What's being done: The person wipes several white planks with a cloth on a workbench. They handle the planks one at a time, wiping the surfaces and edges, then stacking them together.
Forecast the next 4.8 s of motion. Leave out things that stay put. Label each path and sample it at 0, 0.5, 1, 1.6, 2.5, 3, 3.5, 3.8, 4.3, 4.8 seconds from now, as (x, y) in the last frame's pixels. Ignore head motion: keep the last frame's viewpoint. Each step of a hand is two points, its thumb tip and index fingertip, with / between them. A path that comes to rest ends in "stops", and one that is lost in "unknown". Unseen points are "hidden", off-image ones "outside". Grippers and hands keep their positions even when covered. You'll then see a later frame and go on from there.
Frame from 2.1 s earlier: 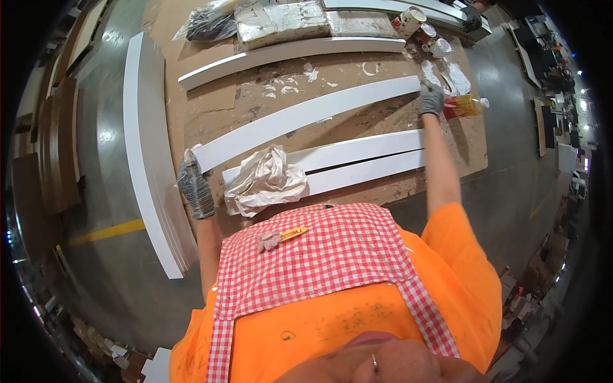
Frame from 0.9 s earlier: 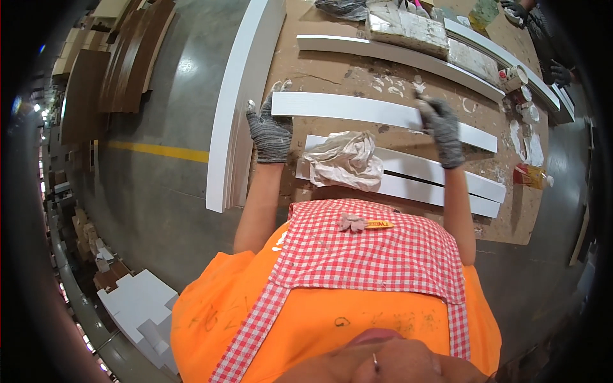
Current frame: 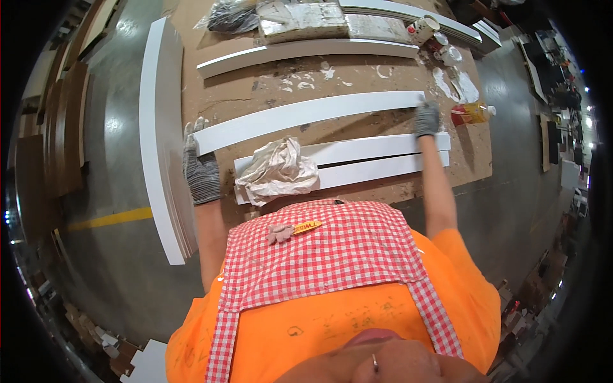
long white plank: (314, 109) (310, 113) (299, 115) (296, 118) (317, 112) (325, 114) (315, 115) (313, 117) (321, 108) (352, 133)
thin metal scraper blade: (229, 127) (270, 100) (309, 80) (276, 111) (220, 120) hidden hidden hidden (379, 31) (379, 31)
left hand: (190, 138)/(194, 122) (182, 138)/(195, 122) (196, 158)/(200, 125) (200, 157)/(198, 122) (203, 152)/(199, 123) (206, 134)/(211, 130) (201, 136)/(211, 133) (199, 137)/(214, 133) (189, 125)/(198, 119) (223, 135)/(234, 135)
right hand: (419, 106)/(419, 107) (435, 96)/(436, 98) (332, 83)/(331, 79) (308, 110)/(307, 104) (229, 128)/(229, 122) (431, 94)/(434, 97) (385, 30)/(389, 27) (368, 39)/(371, 27) (352, 116)/(341, 93) (387, 144)/(380, 141)

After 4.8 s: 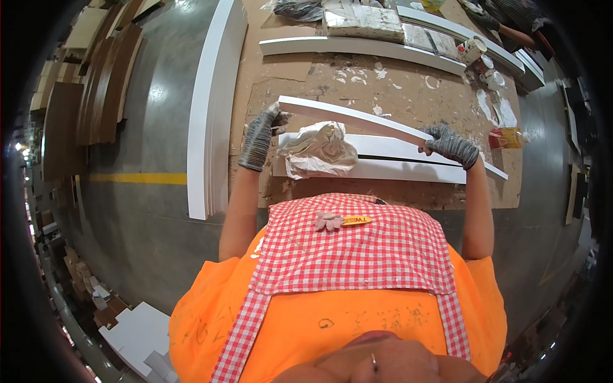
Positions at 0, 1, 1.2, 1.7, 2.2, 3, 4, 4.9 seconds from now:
long white plank: (395, 128) (385, 142) (384, 145) (390, 136) (388, 128) (376, 137) (381, 147) (381, 147)
crumpled white cloth: (319, 150) (276, 123) (266, 123) (242, 124) (224, 117) (230, 123) (290, 111) (389, 133)
left hand: (273, 107)/(283, 110) (290, 136)/(257, 126) (281, 125)/(267, 118) (248, 131)/(248, 113) (228, 113)/(222, 106) (229, 118)/(226, 106) (300, 116)/(284, 111) (273, 52)/(261, 46)
right hand: (425, 147)/(420, 144) (410, 156)/(404, 139) (406, 159)/(397, 142) (410, 149)/(404, 127) (401, 145)/(401, 120) (405, 147)/(401, 136) (377, 124)/(376, 108) (376, 154)/(387, 119)

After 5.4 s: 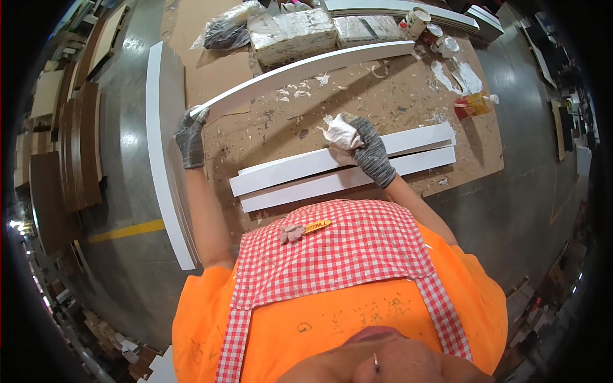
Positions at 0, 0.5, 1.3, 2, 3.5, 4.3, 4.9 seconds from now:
long white plank: (301, 70) (303, 112) (314, 112) (312, 105) (293, 105) (293, 113) (290, 116)
crumpled white cloth: (343, 133) (367, 90) (341, 99) (406, 81) (330, 139) stops
thin metal scraper blade: (370, 28) (370, 28) (370, 28) (370, 28) (351, 19) (189, 147) (261, 100)
left hand: (206, 111)/(202, 107) (205, 152)/(216, 149) (208, 153)/(221, 151) (204, 143)/(216, 142) (210, 147)/(202, 131) (200, 152)/(205, 144) (193, 154)/(203, 140)
right hand: (346, 142)/(345, 119) (369, 97)/(379, 70) (337, 107)/(343, 89) (395, 90)/(401, 76) (348, 31)/(353, 31) (206, 158)/(201, 144) (275, 110)/(268, 92)

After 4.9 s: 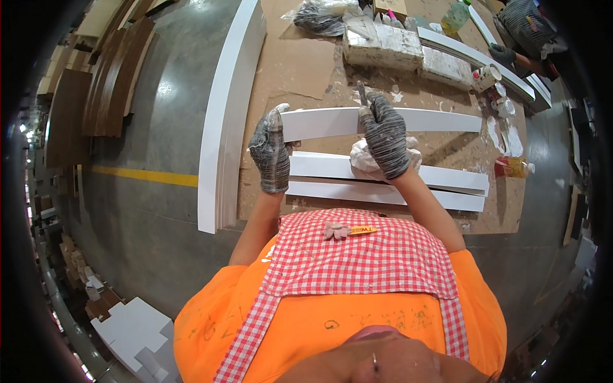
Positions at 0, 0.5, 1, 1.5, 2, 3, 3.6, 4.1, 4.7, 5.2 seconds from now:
long white plank: (383, 120) (384, 120) (386, 112) (386, 113) (385, 113) (382, 114) (390, 111) (388, 112) (375, 108) (371, 119)
thin metal scraper blade: (362, 95) (395, 101) (450, 117) (478, 129) (446, 121) (305, 109) (294, 107) hidden hidden hidden
left hand: (275, 116)/(285, 108) (273, 117)/(283, 112) (270, 104)/(276, 103) (269, 100)/(278, 100) (264, 104)/(274, 102) (245, 115)/(280, 105) (276, 108)/(279, 99) (270, 107)/(278, 100) (248, 93)/(270, 95) (227, 102)/(254, 80)
right hand: (364, 108)/(363, 90) (392, 116)/(394, 102) (432, 121)/(433, 109) (475, 133)/(474, 128) (478, 126)/(481, 120) (310, 125)/(301, 104) (305, 123)/(296, 106) (483, 127)/(484, 129) (482, 110)/(480, 115) (473, 111)/(470, 115)

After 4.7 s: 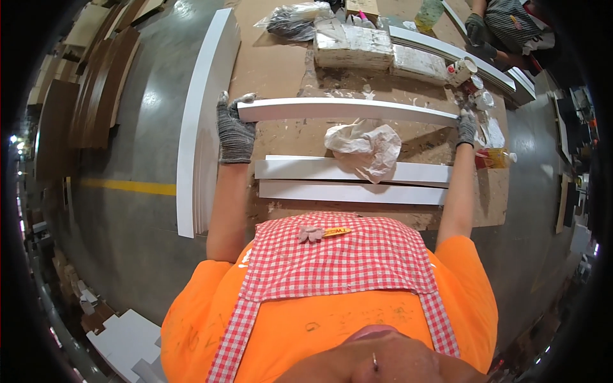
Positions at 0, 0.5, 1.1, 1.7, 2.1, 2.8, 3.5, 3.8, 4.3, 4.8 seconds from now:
long white plank: (351, 108) (345, 118) (352, 126) (356, 116) (360, 116) (350, 123) (343, 128) (343, 127) (349, 128) (362, 120)
thin metal scraper blade: hidden hidden (292, 123) (388, 108) (439, 125) (368, 106) (247, 131) hidden hidden hidden
left hand: (223, 97)/(244, 98) (203, 106)/(228, 85) (234, 104)/(260, 111) (221, 101)/(248, 100) (237, 104)/(246, 110) (215, 115)/(255, 109) (203, 127)/(257, 109) (200, 128)/(257, 108) (238, 122)/(255, 112) (240, 114)/(246, 109)
right hand: (464, 107)/(463, 112) (453, 107)/(451, 112) (297, 138)/(298, 126) (399, 120)/(401, 116) (443, 131)/(444, 129) (374, 117)/(374, 111) (263, 140)/(259, 132) (250, 153)/(247, 143) (360, 126)/(361, 119) (399, 124)/(398, 116)

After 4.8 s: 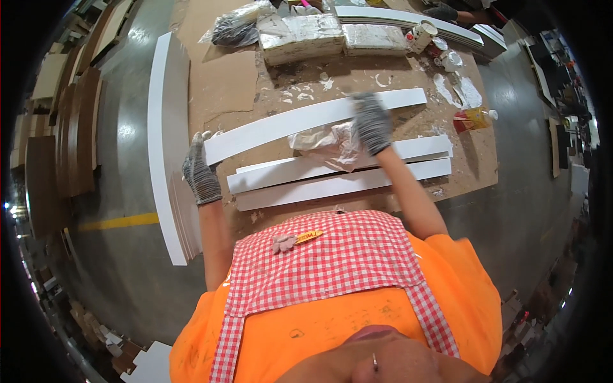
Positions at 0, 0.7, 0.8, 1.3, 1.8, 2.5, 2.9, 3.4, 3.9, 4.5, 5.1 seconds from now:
long white plank: (316, 114) (314, 114) (307, 116) (297, 124) (293, 137) (323, 192) (341, 214) (348, 182) (354, 179) (365, 188) (361, 182)
thin metal scraper blade: hidden (413, 48) (395, 38) stops
left hand: (197, 139)/(203, 133) (189, 135)/(209, 134) (183, 140)/(207, 135) (177, 142)/(212, 132) (185, 144)/(204, 145) (188, 178)/(209, 171) (222, 195)/(233, 193) (236, 197)/(233, 190) (240, 190)/(216, 184) (248, 177)/(227, 169) (247, 174)/(220, 175)
right hand: (360, 105)/(357, 97) (415, 56)/(417, 53) (398, 42)/(402, 39) (374, 123)/(362, 98) (390, 139)/(382, 126) (389, 205)/(376, 190) (379, 225)/(383, 212) (373, 183)/(375, 164) (372, 139)/(388, 120) (445, 166)/(457, 165) (434, 147)/(451, 140)

